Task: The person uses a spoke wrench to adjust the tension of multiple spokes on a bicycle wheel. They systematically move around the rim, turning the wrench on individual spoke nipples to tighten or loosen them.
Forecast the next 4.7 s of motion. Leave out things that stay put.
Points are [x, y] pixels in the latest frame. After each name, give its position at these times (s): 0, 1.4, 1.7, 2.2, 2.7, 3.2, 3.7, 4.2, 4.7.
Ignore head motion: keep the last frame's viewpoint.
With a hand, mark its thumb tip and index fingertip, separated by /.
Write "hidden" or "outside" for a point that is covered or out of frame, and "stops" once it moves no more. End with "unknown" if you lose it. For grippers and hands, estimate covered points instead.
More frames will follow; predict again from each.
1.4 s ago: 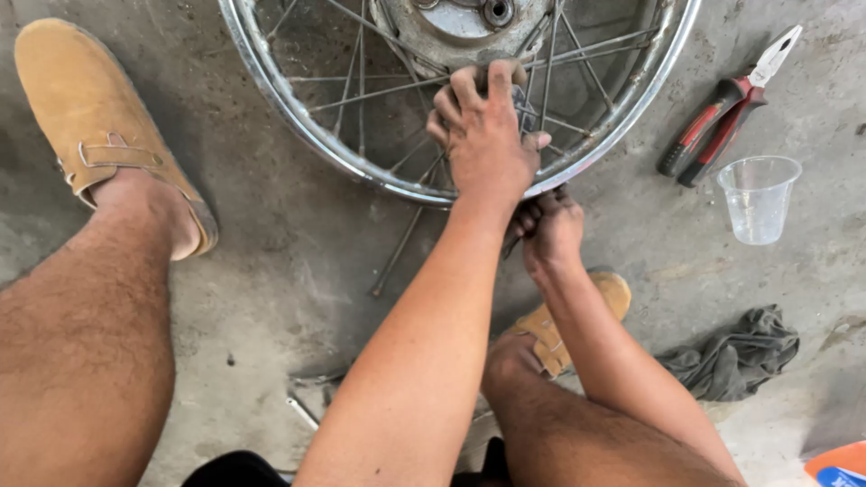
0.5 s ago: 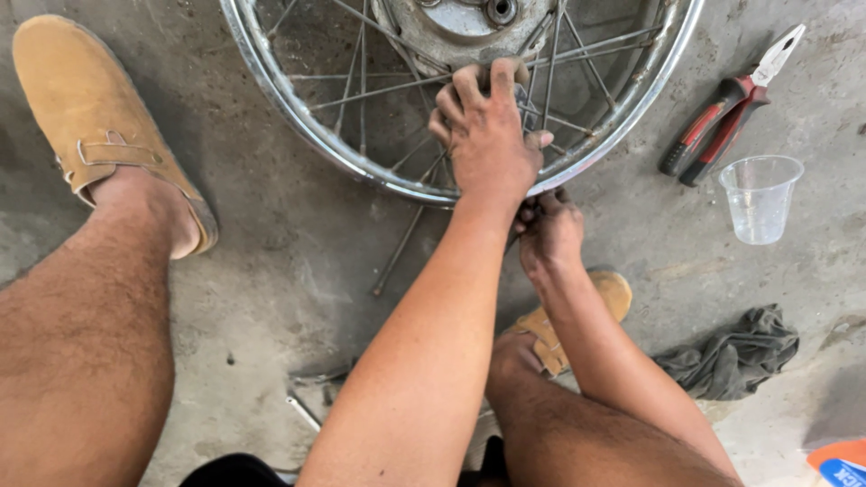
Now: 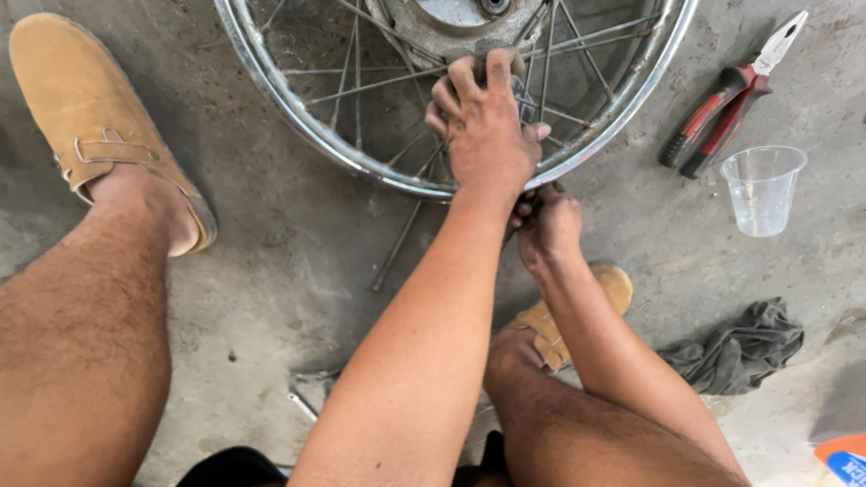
left hand: [532, 131]/[512, 67] [526, 140]/[536, 96] [531, 140]/[531, 95] [530, 116]/[533, 103] [529, 123]/[531, 100] [529, 126]/[530, 101] [530, 115]/[531, 106] stops

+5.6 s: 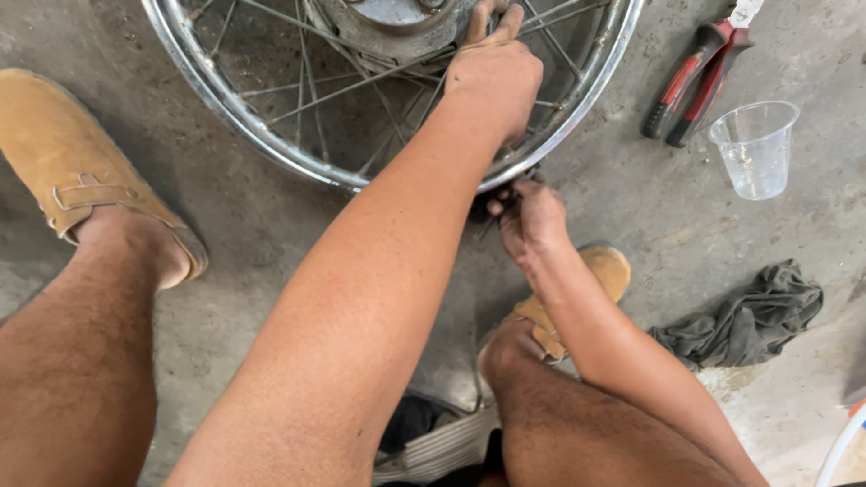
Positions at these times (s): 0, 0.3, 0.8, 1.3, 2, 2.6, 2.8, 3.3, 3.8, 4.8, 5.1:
small dark metal spoke wrench: [505, 207] [506, 208] [507, 205] [506, 207] [514, 209] [634, 175] [586, 159] [573, 161] [540, 182] [571, 144] [578, 159]
left hand: [497, 108]/[499, 86] [498, 113]/[499, 94] [495, 106]/[499, 91] [498, 106]/[499, 92] [494, 110]/[502, 92] [511, 144]/[509, 97] [508, 139]/[509, 78] [514, 136]/[519, 76] [510, 128]/[519, 79] [503, 120]/[517, 80] [500, 126]/[513, 80]
right hand: [515, 184]/[516, 166] [519, 181]/[515, 168] [517, 183]/[517, 169] [517, 180]/[514, 163] [520, 180]/[517, 157] [643, 168]/[651, 163] [568, 164]/[600, 159] [550, 155]/[575, 152] [525, 176]/[542, 173] [568, 136]/[588, 132] [565, 149]/[592, 153]

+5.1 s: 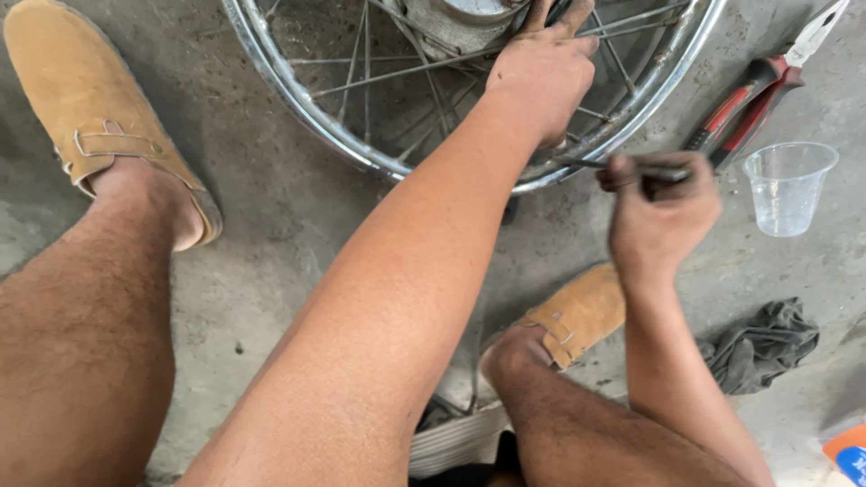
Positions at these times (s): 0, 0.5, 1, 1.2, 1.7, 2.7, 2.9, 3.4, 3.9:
small dark metal spoke wrench: [625, 169] [577, 188] [578, 189] [578, 226] [554, 224] [559, 214] [554, 221] [555, 215] [536, 218]
left hand: [541, 125]/[562, 81] [549, 135]/[562, 79] [586, 130]/[574, 106] [580, 82]/[578, 74] [561, 140]/[555, 142] [556, 136]/[549, 137] stops
right hand: [614, 158]/[642, 165] [568, 195]/[577, 181] [570, 191]/[573, 177] [568, 184]/[568, 187] [556, 180]/[558, 171] [548, 171]/[560, 172] [545, 179]/[553, 179] [551, 176]/[557, 180] [542, 173]/[547, 170]

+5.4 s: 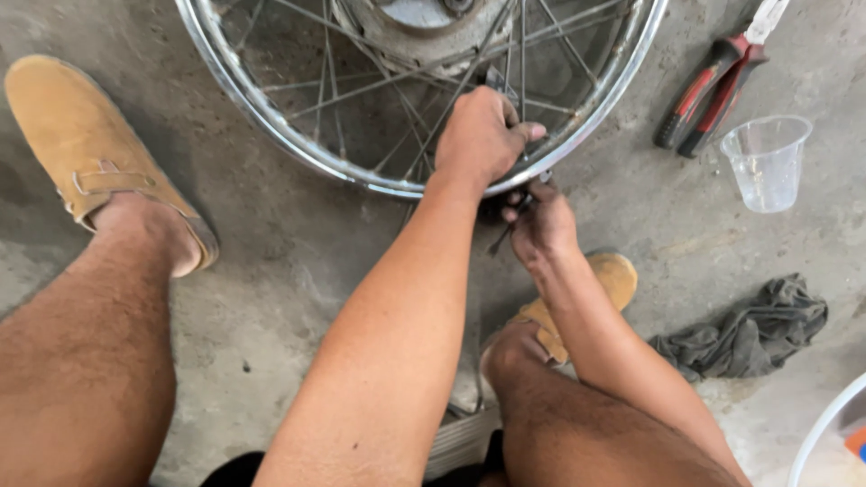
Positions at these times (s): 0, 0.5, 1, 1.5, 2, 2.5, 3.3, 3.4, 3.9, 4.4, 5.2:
left hand: [531, 135]/[513, 140] [533, 136]/[516, 141] [532, 134]/[515, 144] [533, 134]/[516, 144] [535, 134]/[516, 139] [540, 140]/[521, 142] [543, 101]/[522, 128] [540, 102]/[521, 119] [540, 127]/[519, 117] stops
right hand: [532, 181]/[527, 167] [532, 186]/[529, 174] [534, 176]/[524, 171] [532, 185]/[533, 170] [533, 188]/[538, 173] [529, 185]/[540, 179] [530, 189]/[533, 177] [529, 187]/[531, 174] [531, 179]/[536, 175] [532, 176]/[529, 169] [532, 186]/[530, 170]

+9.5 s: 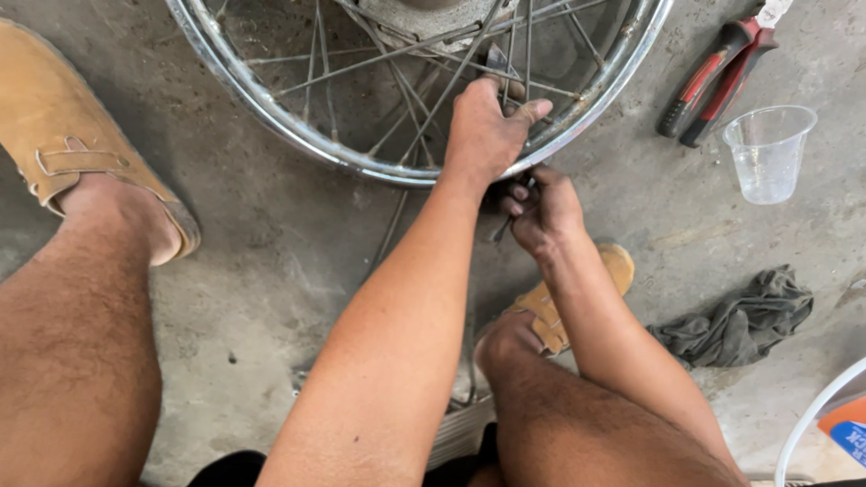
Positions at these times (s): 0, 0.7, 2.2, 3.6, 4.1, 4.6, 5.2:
left hand: [541, 110]/[520, 105] [539, 110]/[518, 104] [558, 79]/[509, 130] [513, 128]/[514, 99] [510, 121]/[514, 94] [514, 122]/[519, 93] [508, 111]/[516, 87]

